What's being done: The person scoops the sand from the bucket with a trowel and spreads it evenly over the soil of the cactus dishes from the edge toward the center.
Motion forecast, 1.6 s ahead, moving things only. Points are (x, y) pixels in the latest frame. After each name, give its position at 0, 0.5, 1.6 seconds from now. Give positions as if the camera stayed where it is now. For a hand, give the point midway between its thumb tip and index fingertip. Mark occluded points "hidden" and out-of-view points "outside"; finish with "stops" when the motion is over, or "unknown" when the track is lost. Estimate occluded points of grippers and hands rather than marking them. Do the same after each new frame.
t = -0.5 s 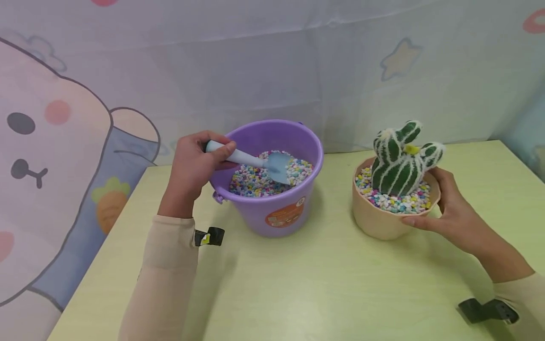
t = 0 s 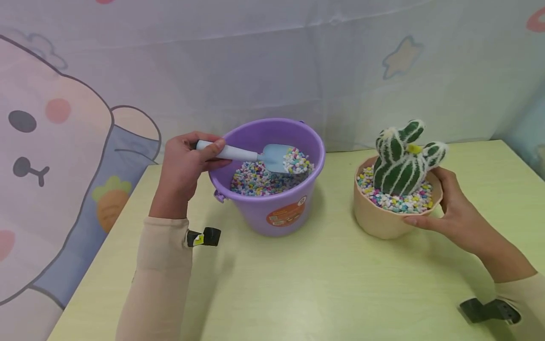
light blue plastic trowel: (257, 156) (254, 151) (278, 144)
left hand: (227, 143) (219, 143) (238, 135)

